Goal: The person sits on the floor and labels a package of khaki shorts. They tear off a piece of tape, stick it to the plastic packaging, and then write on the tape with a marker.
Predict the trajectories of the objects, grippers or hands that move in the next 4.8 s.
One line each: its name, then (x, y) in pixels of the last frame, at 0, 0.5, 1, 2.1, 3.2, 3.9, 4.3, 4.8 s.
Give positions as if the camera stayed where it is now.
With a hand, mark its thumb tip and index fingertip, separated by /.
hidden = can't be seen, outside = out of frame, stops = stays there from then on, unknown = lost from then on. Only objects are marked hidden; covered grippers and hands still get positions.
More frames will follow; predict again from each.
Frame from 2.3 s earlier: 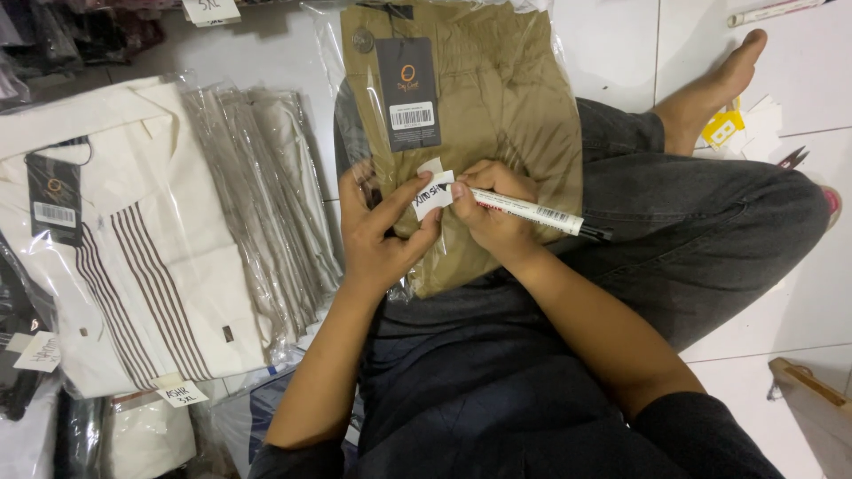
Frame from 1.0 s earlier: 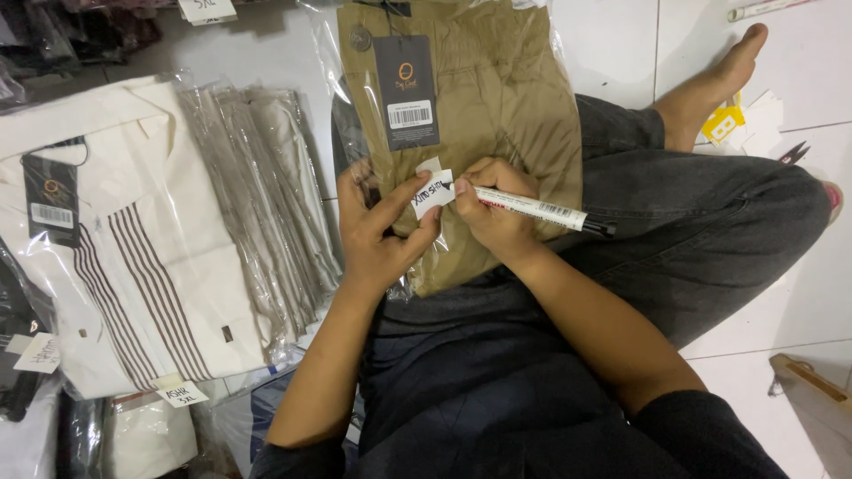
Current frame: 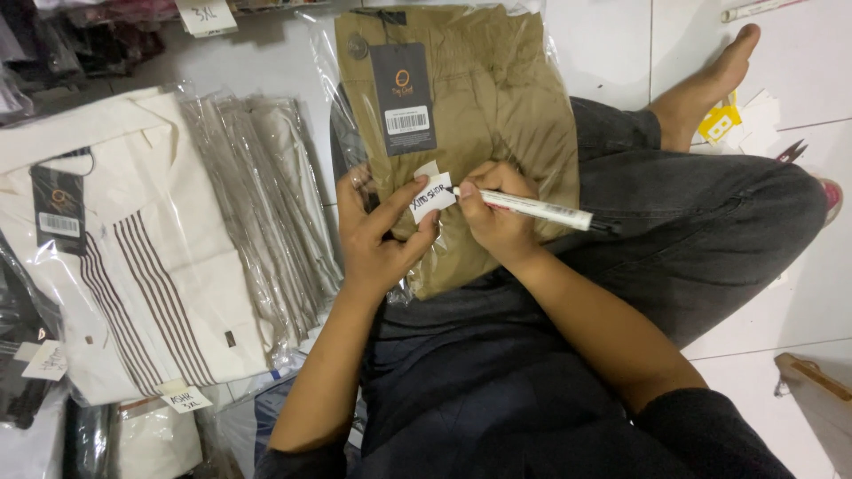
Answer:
white marker with black cap: (534, 208) (539, 208) (535, 206) (571, 205) (520, 259) (522, 254) (520, 261) (517, 266)
left hand: (438, 207)/(423, 178) (439, 207)/(429, 180) (440, 205)/(429, 177) (421, 207)/(430, 180) (416, 217)/(419, 186) (426, 219)/(423, 193) stops
right hand: (464, 179)/(480, 199) (471, 179)/(480, 196) (463, 178)/(481, 195) (516, 173)/(519, 179) (457, 227)/(467, 219) (459, 222)/(473, 210) (456, 228)/(465, 224) (456, 232)/(467, 220)

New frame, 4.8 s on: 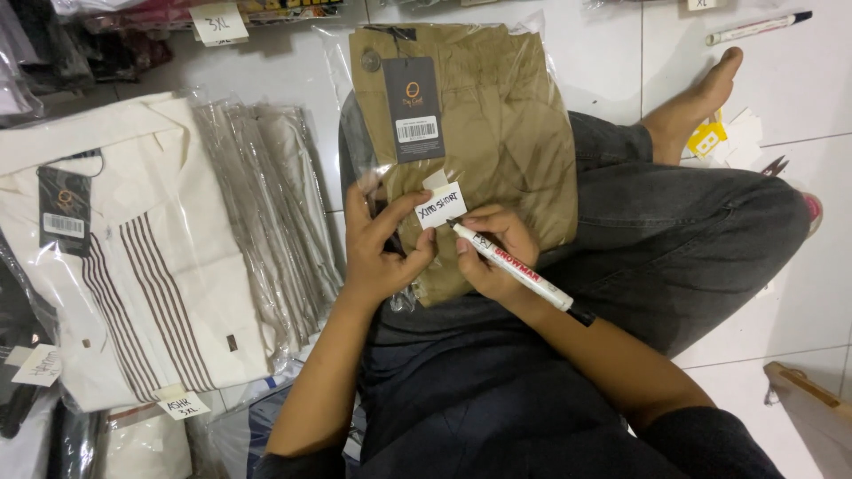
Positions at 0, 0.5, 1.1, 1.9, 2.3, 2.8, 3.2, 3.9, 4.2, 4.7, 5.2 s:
white marker with black cap: (519, 270) (520, 264) (513, 261) (507, 263) (508, 258) (508, 257) (510, 256) (512, 251) (512, 253) (520, 255) (519, 255)
right hand: (460, 237)/(471, 225) (463, 237)/(471, 227) (453, 228)/(465, 230) (445, 227)/(462, 236) (452, 225)/(466, 234) (447, 224)/(466, 237) (449, 222)/(468, 234) (452, 220)/(466, 227) (451, 221)/(467, 227) (466, 223)/(477, 229) (466, 222)/(479, 230)

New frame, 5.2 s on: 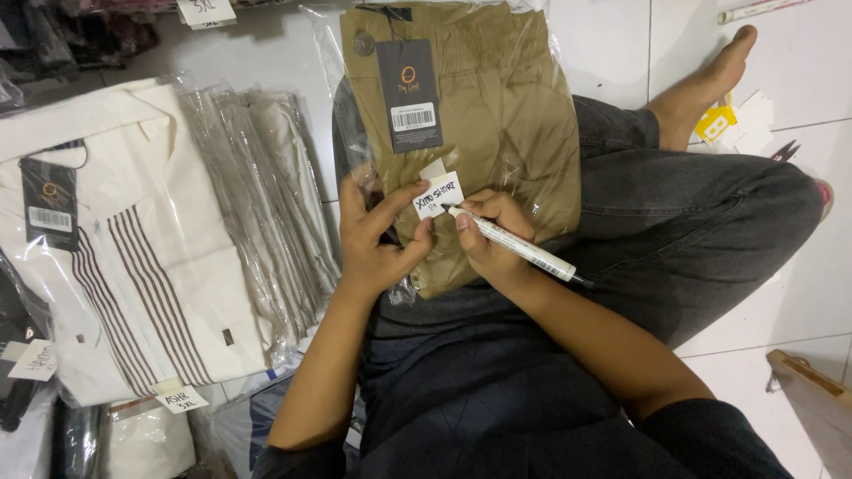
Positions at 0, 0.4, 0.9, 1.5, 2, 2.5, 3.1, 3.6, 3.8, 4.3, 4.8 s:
right hand: (461, 213)/(475, 221) (456, 213)/(466, 217) (453, 212)/(463, 215) (461, 211)/(469, 216) (453, 211)/(463, 214) (455, 213)/(462, 216) (445, 213)/(462, 221) (445, 211)/(463, 221) (446, 210)/(462, 221) (444, 212)/(462, 221) (458, 212)/(468, 218)

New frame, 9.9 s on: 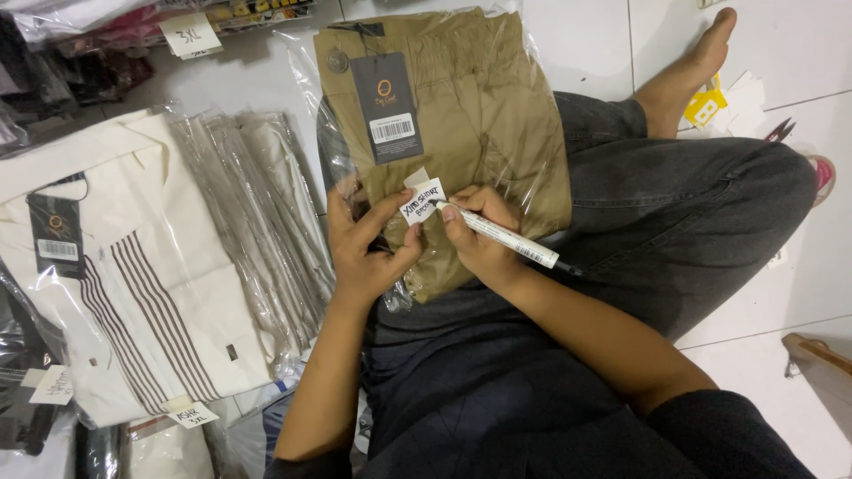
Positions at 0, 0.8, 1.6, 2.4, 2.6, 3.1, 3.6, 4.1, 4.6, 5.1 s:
white marker with black cap: (505, 238) (525, 259) (507, 263) (505, 262) (503, 262) (499, 259) (496, 260) (501, 258) (495, 253) (507, 253)
right hand: (446, 205)/(459, 213) (465, 231)/(471, 226) (444, 233)/(455, 227) (443, 226)/(454, 225) (441, 227)/(453, 228) (440, 226)/(451, 227) (432, 226)/(451, 232) (440, 223)/(454, 230) (433, 220)/(451, 227) (448, 220)/(459, 226)

